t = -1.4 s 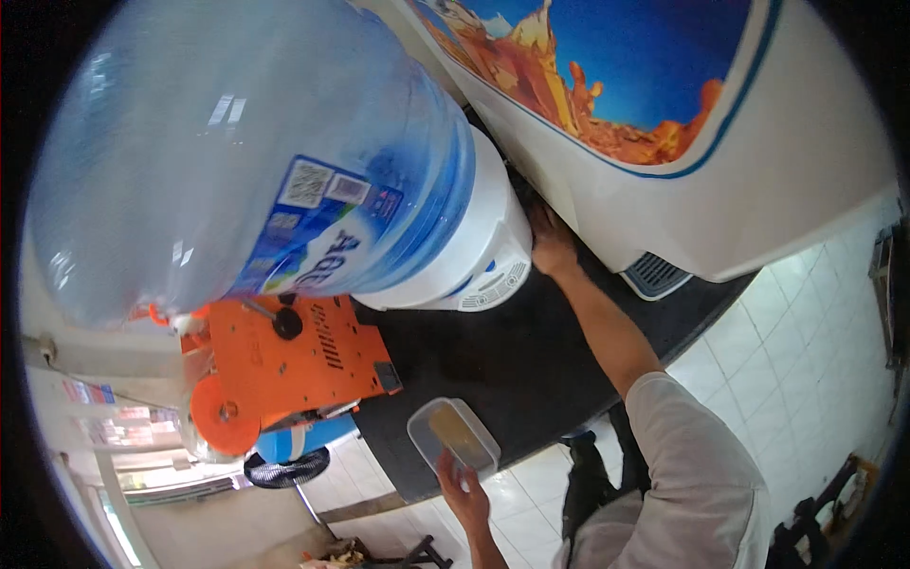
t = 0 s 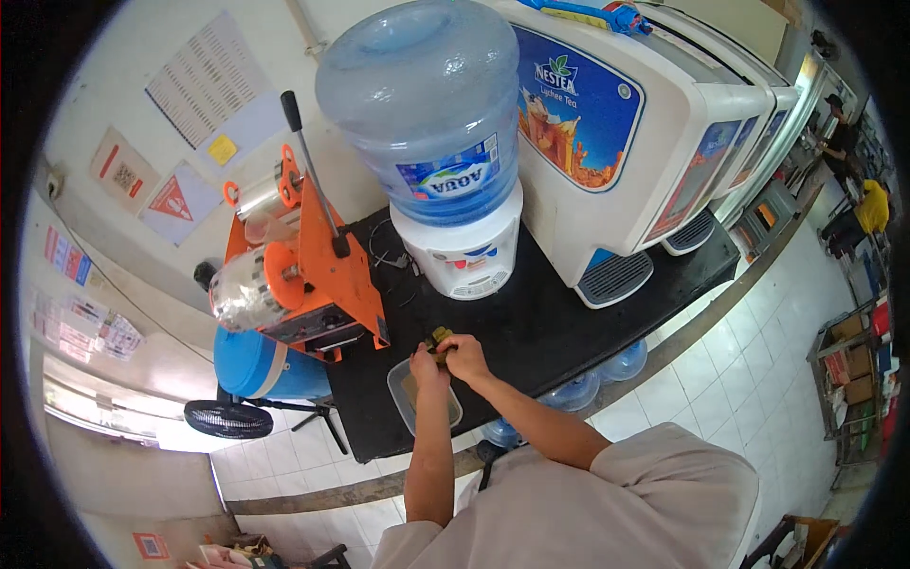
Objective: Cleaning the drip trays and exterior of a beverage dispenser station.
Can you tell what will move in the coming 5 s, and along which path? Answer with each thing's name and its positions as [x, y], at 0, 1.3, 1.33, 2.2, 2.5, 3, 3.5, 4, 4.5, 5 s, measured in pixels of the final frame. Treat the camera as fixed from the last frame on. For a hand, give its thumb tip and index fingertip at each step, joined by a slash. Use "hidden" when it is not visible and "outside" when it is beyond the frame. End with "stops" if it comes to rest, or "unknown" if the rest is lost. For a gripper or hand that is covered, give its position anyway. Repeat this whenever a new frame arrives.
yellow and dark grey cloth: [439, 343] [426, 373] [424, 374] hidden hidden [428, 398] [429, 357] [519, 315] [526, 307] [529, 270]
left hand: [421, 340]/[429, 338] [419, 378]/[427, 366] [423, 377]/[430, 366] [417, 361]/[426, 352] [416, 356]/[428, 350] [412, 367]/[423, 364] [400, 355]/[404, 351] [462, 320]/[459, 314] [482, 393]/[463, 379] [379, 507]/[364, 503]
right hand: [450, 351]/[440, 344] [419, 374]/[421, 375] [420, 373]/[422, 373] [413, 363]/[411, 350] [420, 353]/[419, 356] [415, 370]/[416, 360] [460, 344]/[458, 340] [570, 291]/[568, 291] [534, 291]/[539, 281] [529, 272]/[539, 258]

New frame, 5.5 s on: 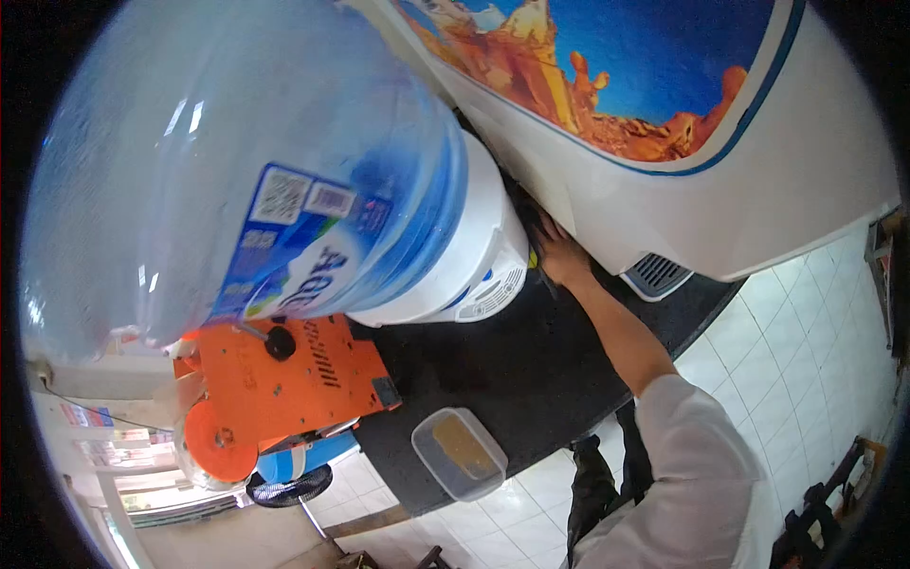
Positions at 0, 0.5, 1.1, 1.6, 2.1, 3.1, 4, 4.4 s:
yellow and dark grey cloth: [542, 250] [442, 355] [427, 304] [429, 308] [549, 342] [563, 286] [582, 327] [547, 328]
left hand: [481, 544]/[470, 539] [553, 562]/[544, 557] [566, 562]/[562, 558] [573, 557]/[566, 554] [594, 563]/[587, 561] [572, 564]/[563, 563] [635, 321]/[615, 296] [566, 317]/[534, 306]
right hand: [544, 244]/[545, 220] [447, 372]/[431, 344] [420, 328]/[413, 303] [425, 335]/[415, 311] [549, 371]/[522, 352] [560, 298]/[559, 272] [800, 491]/[810, 479] [741, 536]/[743, 533]

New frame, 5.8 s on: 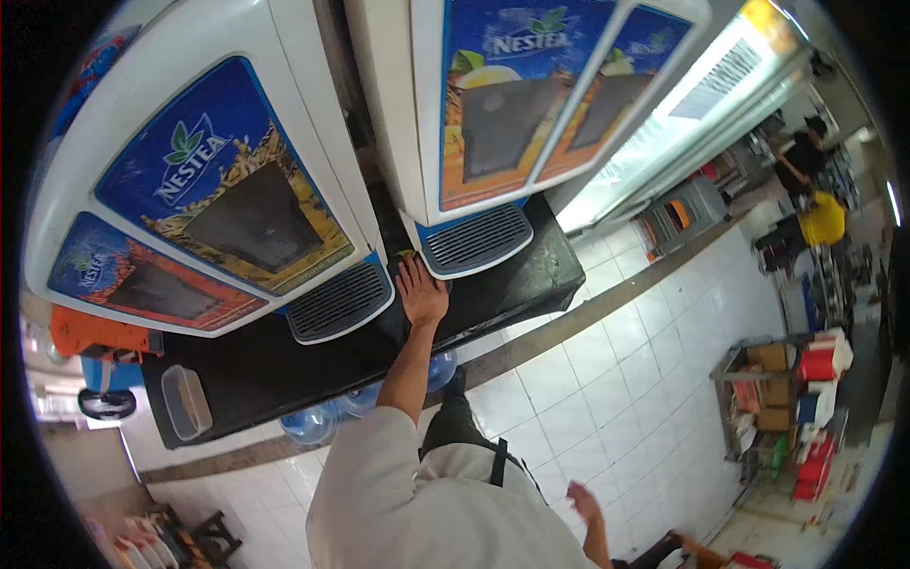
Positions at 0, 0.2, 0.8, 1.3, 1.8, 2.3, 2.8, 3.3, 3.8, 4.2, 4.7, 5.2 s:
yellow and dark grey cloth: [412, 273] [410, 261] [409, 255] [407, 250] [504, 303] [511, 181] [536, 283] [429, 322] [532, 216] [431, 269] [532, 232] [514, 231]
left hand: [451, 277]/[434, 257] [426, 268]/[411, 251] [408, 253]/[392, 245] [432, 269]/[416, 251] [534, 295]/[523, 270] [527, 195]/[514, 179] [542, 292]/[526, 271] [457, 312]/[446, 311] [492, 335]/[466, 306] [384, 447]/[356, 442] [319, 457]/[297, 454] [201, 430]/[212, 433]
right hand: [572, 507]/[571, 495] [565, 532]/[565, 524] [635, 433]/[633, 421] [637, 445]/[634, 436] [584, 477]/[582, 469] [629, 453]/[620, 451] [633, 336]/[627, 329] [565, 334]/[553, 329] [520, 236]/[523, 226] [433, 265]/[438, 248] [514, 229]/[530, 213] [497, 239]/[500, 238]

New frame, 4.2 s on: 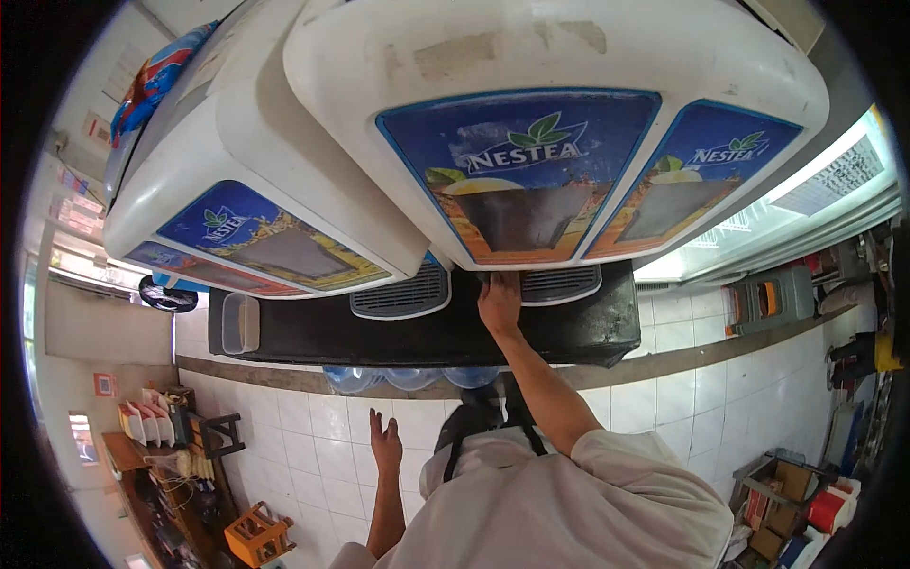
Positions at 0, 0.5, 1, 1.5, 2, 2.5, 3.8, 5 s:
clear plastic container: [240, 324] [240, 324] [240, 324] [242, 319] [280, 323] [326, 341] [324, 345] [321, 351]
yellow and dark grey cloth: [488, 280] [595, 273] [576, 268] [435, 302] [427, 296] [376, 298] [332, 331] [325, 333]
grey slatted drip tray: [401, 293] [401, 293] [401, 293] [401, 293] [401, 293] [401, 293] [413, 290] [321, 326]
left hand: [392, 420]/[371, 407] [336, 408]/[318, 398] [242, 350]/[251, 355] [257, 344]/[256, 344] [283, 351]/[281, 345] [321, 364]/[318, 350] [327, 333]/[325, 321] [331, 339]/[322, 330]
right hand: [491, 277]/[500, 262] [578, 265]/[598, 253] [557, 271]/[562, 270] [407, 287]/[416, 270] [434, 306]/[427, 299] [390, 308]/[379, 299] [452, 295]/[456, 296] [345, 338]/[354, 306]

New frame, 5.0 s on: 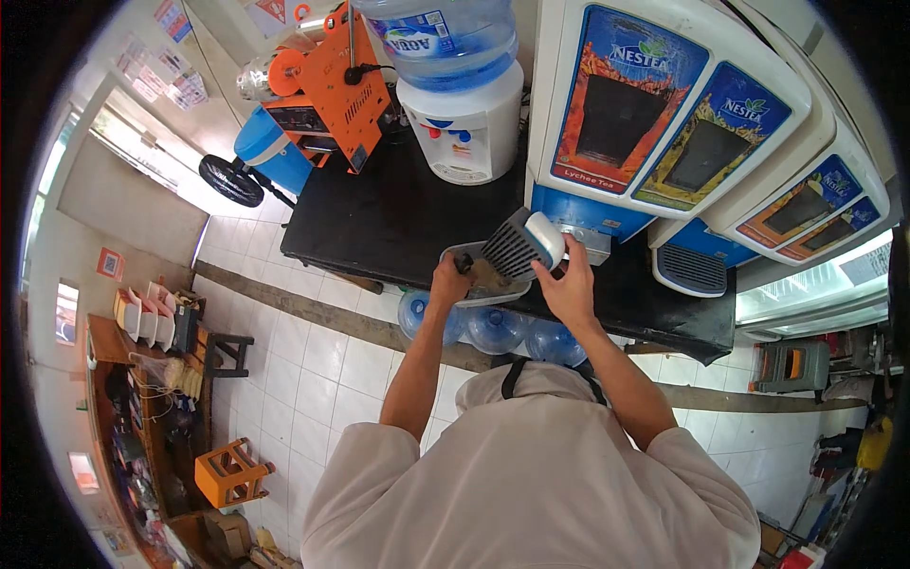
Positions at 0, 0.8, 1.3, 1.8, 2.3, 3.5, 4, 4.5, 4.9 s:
yellow and dark grey cloth: [464, 265] [452, 260] [468, 261] [447, 283] [465, 273] [449, 272] [454, 265] [457, 268] [461, 274]
grey slatted drip tray: [523, 243] [495, 269] [522, 262] [545, 258] [576, 248] [578, 252] [613, 292] stops
left hand: [469, 272]/[459, 261] [459, 267]/[448, 262] [472, 263]/[467, 260] [458, 245]/[467, 270] [458, 242]/[461, 254] [456, 253]/[456, 259] [461, 256]/[455, 254] [465, 263]/[459, 260] [465, 272]/[459, 266]
right hand: [538, 265]/[564, 236] [535, 297]/[541, 257] [542, 291]/[565, 258] [596, 278]/[613, 272] [606, 264]/[603, 266] [597, 276]/[597, 279] [660, 305]/[662, 311] [696, 296]/[690, 297] [698, 307]/[688, 309]

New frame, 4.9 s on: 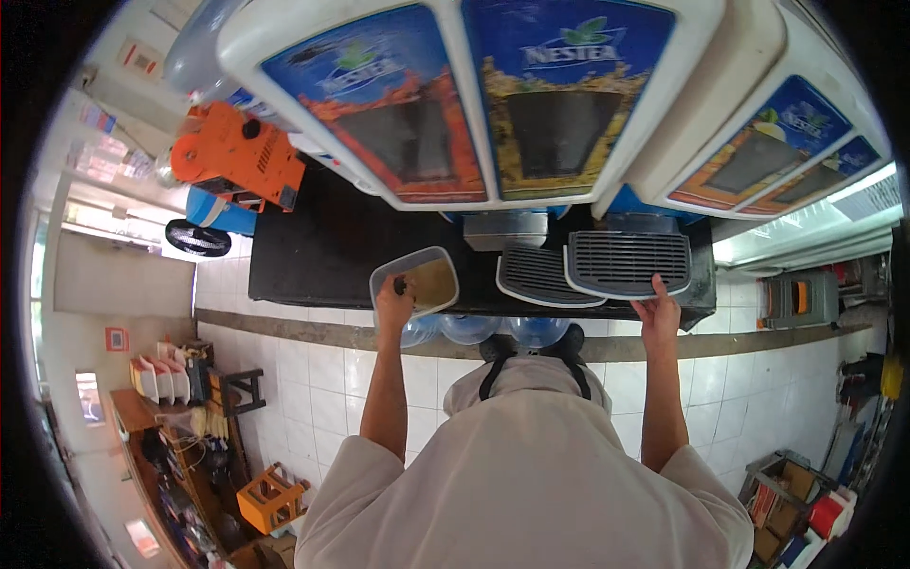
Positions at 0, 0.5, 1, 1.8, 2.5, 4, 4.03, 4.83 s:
clear plastic container: [415, 283] [409, 287] [419, 287] [407, 289] [425, 296] [409, 283] [407, 285] [438, 288]
yellow and dark grey cloth: [402, 286] [390, 276] [402, 274] [391, 277] [390, 279] [399, 284] [398, 285] [432, 291]
grey slatted drip tray: [627, 263] [476, 264] [428, 256] [410, 298] [448, 264] [549, 239] stops
left hand: [405, 283]/[399, 278] [398, 272]/[394, 266] [407, 276]/[401, 261] [405, 279]/[399, 263] [402, 282]/[390, 263] [407, 282]/[404, 281] [405, 281]/[402, 281] [437, 297]/[428, 284]
right hand: [657, 277]/[649, 277] [504, 274]/[511, 267] [440, 278]/[463, 252] [447, 312]/[431, 284] [465, 283]/[478, 260] [608, 282]/[612, 291] [609, 276]/[614, 284] [400, 196]/[399, 180]

